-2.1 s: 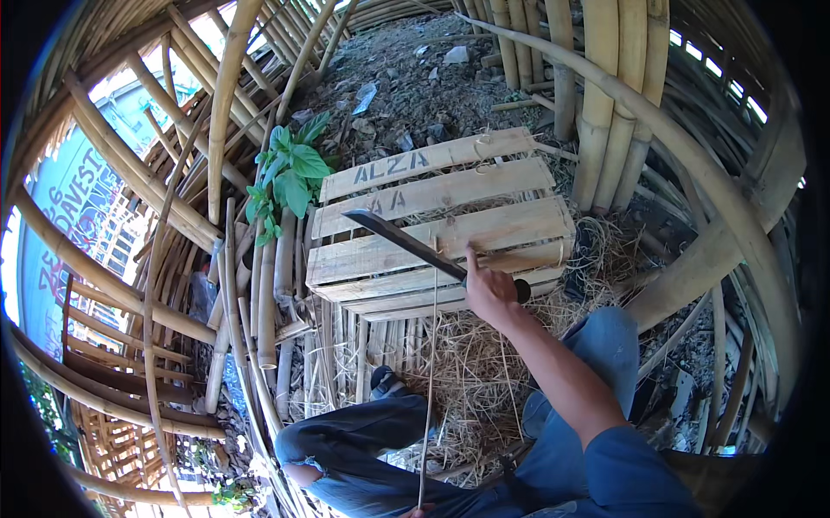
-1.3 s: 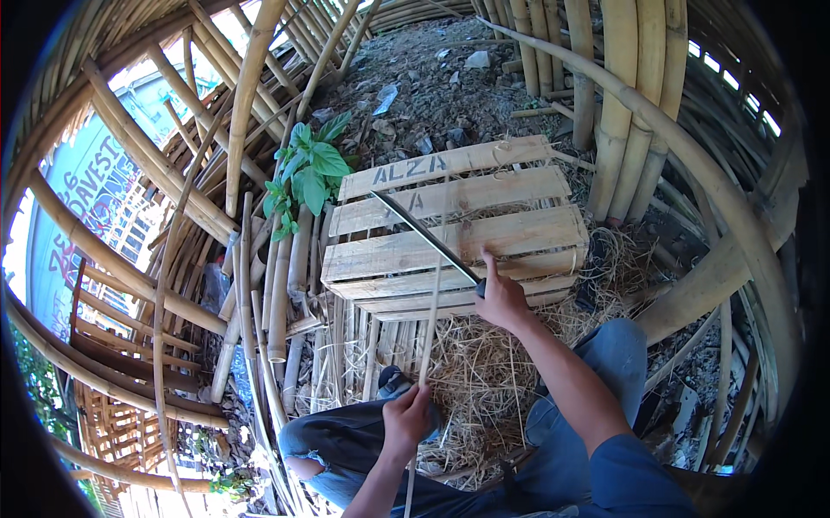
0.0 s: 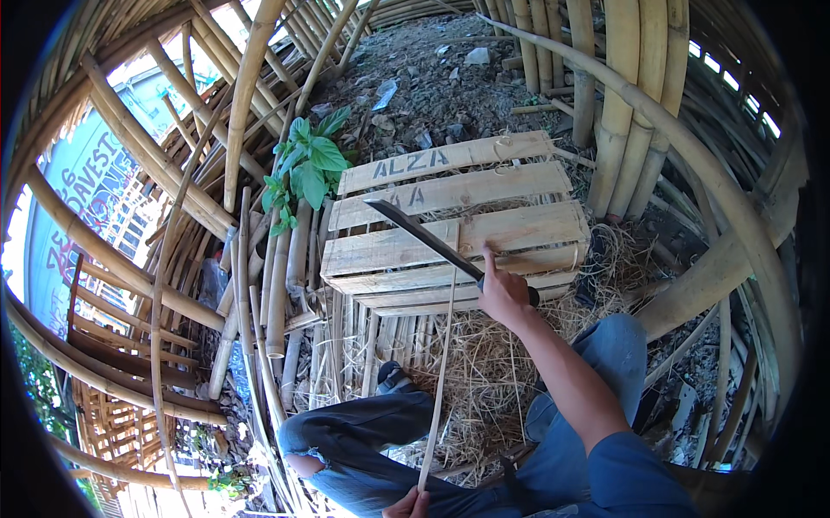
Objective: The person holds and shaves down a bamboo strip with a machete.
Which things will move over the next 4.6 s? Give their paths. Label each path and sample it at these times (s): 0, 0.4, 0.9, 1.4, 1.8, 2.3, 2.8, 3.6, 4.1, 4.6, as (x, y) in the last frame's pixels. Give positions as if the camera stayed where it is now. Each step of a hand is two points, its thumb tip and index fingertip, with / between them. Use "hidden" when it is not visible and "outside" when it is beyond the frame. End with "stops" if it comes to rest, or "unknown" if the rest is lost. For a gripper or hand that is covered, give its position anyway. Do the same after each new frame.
machete with black handle: (449, 253) (446, 261) (448, 258) (440, 241) (445, 239) (452, 262) (445, 269) (432, 274) (432, 288) (433, 291)
thin bamboo strip: (441, 382) (436, 385) (430, 396) (375, 384) (428, 332) (438, 302) (431, 305) (435, 317) (431, 328) (439, 329)
left hand: (423, 495)/(428, 490) (419, 505)/(423, 508) outside (387, 504)/(393, 506) (426, 375)/(441, 381) (438, 304)/(451, 319) (432, 320)/(431, 336) (438, 346)/(435, 356) (433, 365)/(432, 378) (440, 371)/(443, 383)
right hand: (485, 290)/(489, 244) (486, 292)/(489, 246) (486, 290)/(490, 244) (475, 297)/(491, 246) (484, 292)/(496, 245) (488, 294)/(497, 252) (484, 302)/(493, 252) (472, 299)/(476, 269) (473, 318)/(479, 285) (474, 320)/(479, 295)

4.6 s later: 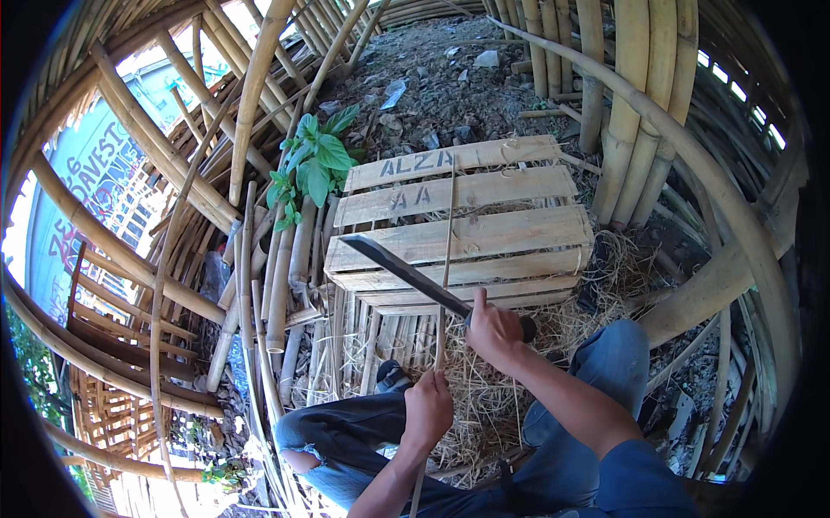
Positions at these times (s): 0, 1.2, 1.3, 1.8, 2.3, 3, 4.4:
machete with black handle: (436, 291) (442, 292) (450, 274) (434, 311) (435, 300) (451, 284) (480, 265)
thin bamboo strip: (441, 330) (442, 344) (445, 346) (443, 350) (436, 349) (441, 351) (442, 372)
left hand: (440, 371)/(443, 384) (439, 407)/(437, 422) (441, 414)/(438, 428) (440, 424)/(436, 434) (427, 433)/(424, 444) (424, 461)/(425, 464) (387, 513)/(387, 506)
right hand: (476, 322)/(481, 298) (482, 321)/(489, 299) (487, 313)/(495, 288) (483, 333)/(488, 301) (486, 331)/(490, 296) (494, 321)/(502, 289) (517, 304)/(530, 276)

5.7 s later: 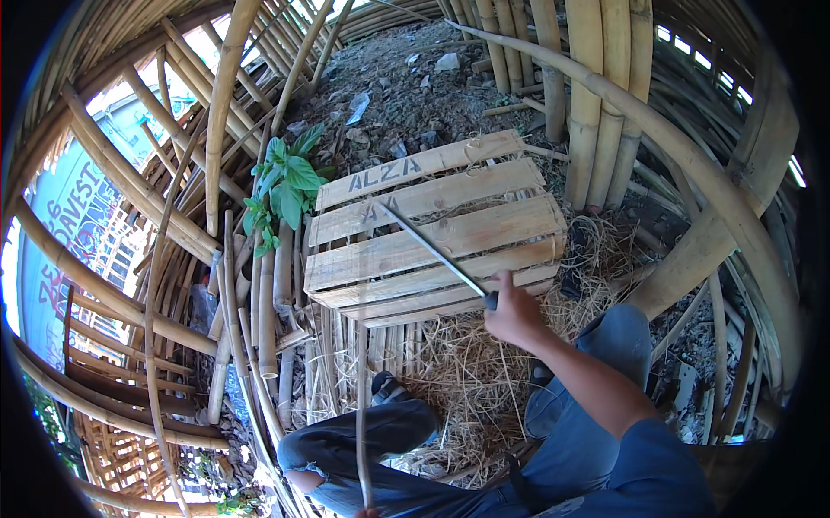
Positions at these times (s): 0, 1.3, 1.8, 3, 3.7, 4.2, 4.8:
machete with black handle: (447, 262) (582, 211) (504, 256) (545, 228) (569, 220) (551, 215) (467, 242)
thin bamboo strip: (362, 382) (359, 361) (230, 395) (288, 333) (318, 358) (258, 357) (370, 203)
left hand: (370, 516)/(372, 513) (320, 446)/(323, 450) (266, 390)/(260, 401) (245, 365)/(220, 379) (242, 379)/(208, 389) (231, 335)/(208, 357) (442, 277)/(405, 277)
right hand: (492, 312)/(500, 281) (577, 271)/(594, 253) (517, 326)/(521, 294) (536, 284)/(546, 285) (555, 280)/(565, 266) (550, 283)/(563, 264) (451, 350)/(464, 330)

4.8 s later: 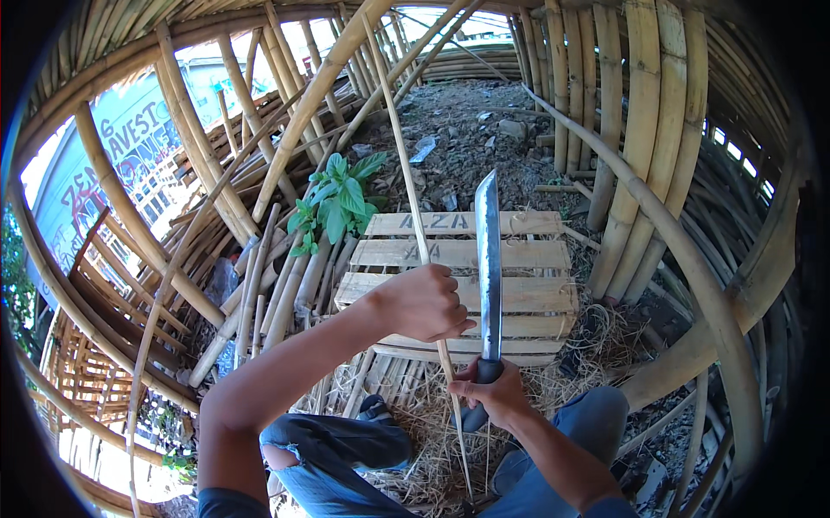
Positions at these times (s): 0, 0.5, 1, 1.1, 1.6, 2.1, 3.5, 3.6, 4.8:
machete with black handle: (492, 300) (518, 294) (540, 280) (521, 277) (433, 369) (418, 388) (424, 401) (431, 387) (446, 373)
thin bamboo strip: (423, 246) (461, 263) (380, 276) (391, 312) (433, 377) (435, 379) (446, 381) (445, 380) (446, 394)
left hand: (465, 323)/(435, 315) (468, 352)/(485, 358) (371, 287)/(385, 301) (378, 334)/(387, 349) (408, 433)/(413, 449) (415, 436)/(419, 456) (417, 448)/(419, 471) (417, 448)/(418, 471) (411, 476)/(411, 496)
right hand: (452, 387)/(468, 374) (468, 367)/(485, 357) (522, 335)/(527, 345) (510, 343)/(521, 349) (460, 399)/(476, 395) (457, 413)/(464, 401) (468, 415)/(475, 405) (473, 408)/(480, 398) (481, 403)/(490, 391)

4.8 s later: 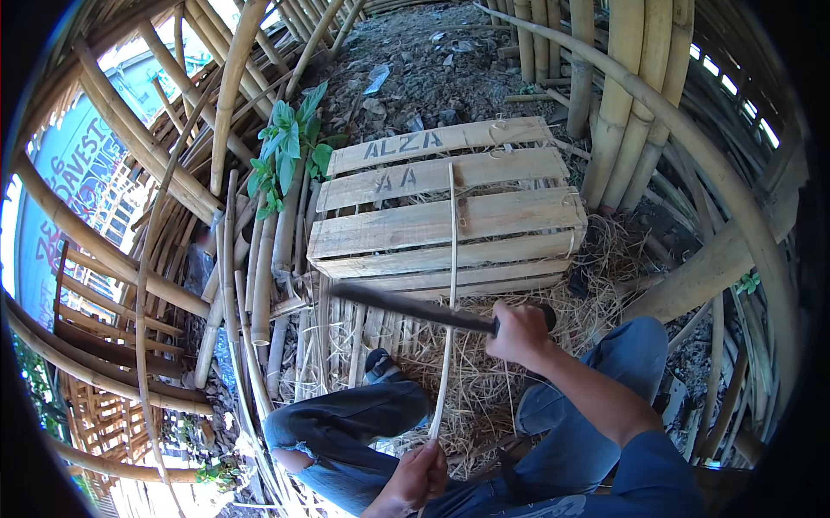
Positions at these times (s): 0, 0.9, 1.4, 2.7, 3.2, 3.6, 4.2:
machete with black handle: (444, 315) (442, 305) (469, 288) (442, 320) (442, 325) (436, 331) (473, 260)
thin bamboo strip: (449, 339) (448, 341) (456, 350) (446, 357) (458, 362) (453, 363) (448, 366)
left hand: (430, 439)/(437, 462) (414, 455)/(423, 478) (420, 471)/(427, 493) (417, 498)/(414, 496) (416, 506)/(413, 510) (420, 510)/outside (406, 505)/(404, 517)
right hand: (489, 341)/(496, 327) (493, 330)/(499, 319) (510, 319)/(517, 310) (493, 336)/(500, 320) (500, 337)/(507, 324) (497, 340)/(503, 327) (511, 305)/(521, 294)

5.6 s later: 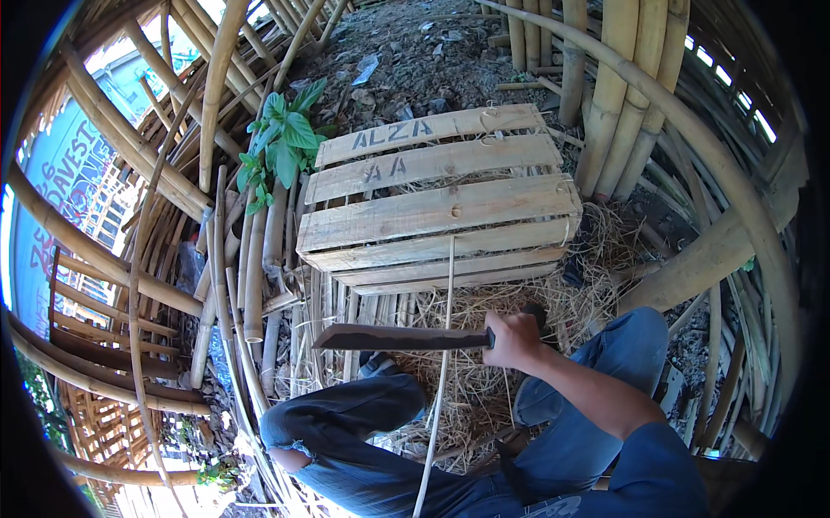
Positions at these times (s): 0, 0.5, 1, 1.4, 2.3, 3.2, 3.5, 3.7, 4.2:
machete with black handle: (431, 339) (426, 342) (433, 321) (440, 304) (451, 319) (464, 289) (476, 275) (499, 267) (509, 277)
left hand: outside (413, 517)/outside outside outside outside (405, 516)/outside (406, 517)/outside outside (407, 510)/(417, 514)
right hand: (488, 339)/(492, 327) (487, 352)/(493, 336) (488, 347)/(494, 332) (494, 328)/(499, 312) (507, 323)/(510, 309) (515, 311)/(519, 296) (528, 302)/(531, 287) (541, 293)/(543, 281) (555, 296)/(556, 282)

